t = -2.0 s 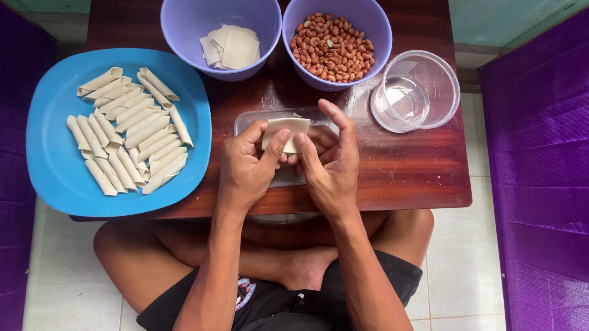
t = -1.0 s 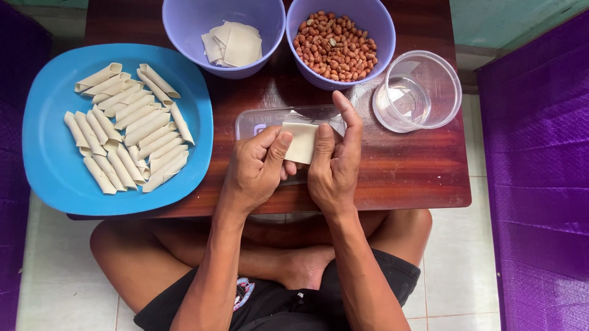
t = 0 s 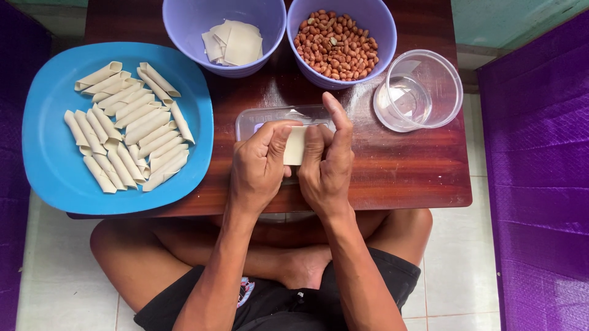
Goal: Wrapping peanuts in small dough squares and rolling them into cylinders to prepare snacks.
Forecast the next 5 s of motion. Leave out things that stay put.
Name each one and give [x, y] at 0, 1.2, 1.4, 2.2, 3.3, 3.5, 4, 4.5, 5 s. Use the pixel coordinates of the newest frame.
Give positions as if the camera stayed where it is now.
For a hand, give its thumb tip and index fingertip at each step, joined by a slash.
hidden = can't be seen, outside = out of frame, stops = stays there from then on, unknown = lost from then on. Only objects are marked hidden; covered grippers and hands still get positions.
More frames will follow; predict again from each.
small pale dough square: [295, 145] [297, 138] [293, 139] [298, 144] [307, 122] [309, 141] [291, 150] stops
left hand: [287, 126]/[303, 128] [274, 123]/[291, 116] [299, 134]/[301, 120] [292, 131]/[303, 125] [265, 121]/[279, 112] [269, 119]/[282, 106] [286, 124]/[299, 111] [265, 131]/[274, 119] [293, 162]/[294, 125]
right hand: [316, 130]/[329, 94] [311, 133]/[349, 100] [312, 134]/[343, 103] [318, 132]/[341, 101] [325, 135]/[359, 104] [328, 142]/[359, 107] [310, 140]/[344, 102] [329, 123]/[335, 96] [299, 166]/[308, 111]

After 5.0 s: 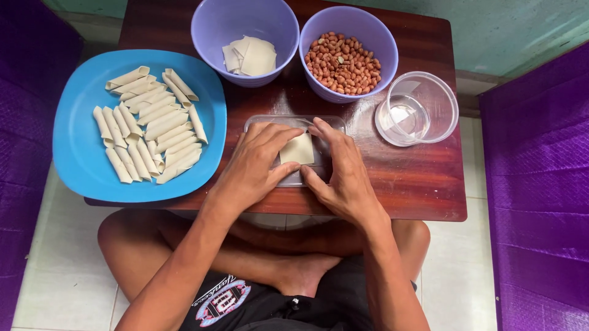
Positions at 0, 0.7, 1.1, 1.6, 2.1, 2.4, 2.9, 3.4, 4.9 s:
left hand: [298, 167]/[301, 133] [300, 168]/[303, 130] [291, 154]/[299, 139] [290, 154]/[296, 144] [291, 155]/[296, 146] [291, 156]/[295, 148] [292, 159]/[297, 153] [298, 170]/[301, 148] [297, 164]/[297, 142]
right hand: [303, 170]/[315, 120] [306, 169]/[320, 115] [305, 168]/[315, 123] [308, 159]/[310, 127] [306, 156]/[304, 132] [312, 147]/[305, 131] [312, 155]/[305, 140] [309, 159]/[306, 137] [311, 163]/[312, 130]

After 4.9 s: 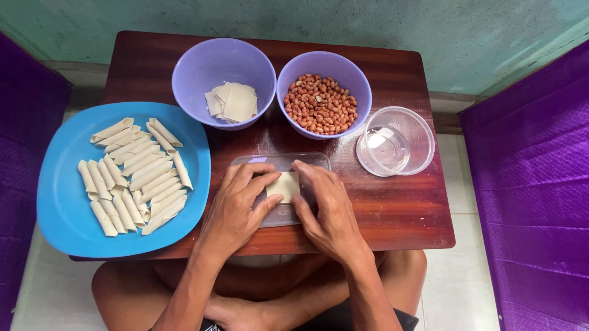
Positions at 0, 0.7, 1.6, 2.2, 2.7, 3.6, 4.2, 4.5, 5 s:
left hand: [281, 197]/[281, 175] [279, 197]/[282, 179] [271, 208]/[268, 188] [287, 206]/[285, 173] [291, 205]/[293, 178] [291, 204]/[294, 178] [287, 69]/[306, 47] [286, 70]/[302, 45] [290, 77]/[303, 53]
right hand: [295, 195]/[293, 164] [298, 206]/[298, 181] [292, 201]/[294, 171] [297, 205]/[304, 171] [305, 202]/[312, 165] [308, 199]/[316, 162] [328, 116]/[323, 107] [323, 103]/[317, 97] [324, 116]/[314, 78]

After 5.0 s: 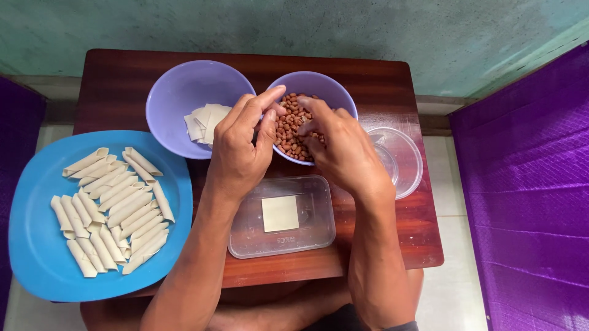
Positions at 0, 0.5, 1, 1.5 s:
left hand: [271, 111]/[284, 87] [274, 110]/[289, 89] [275, 111]/[289, 90] [295, 128]/[300, 97]
right hand: [310, 142]/[298, 104] [300, 145]/[291, 97] [305, 125]/[300, 82] [298, 123]/[296, 82]

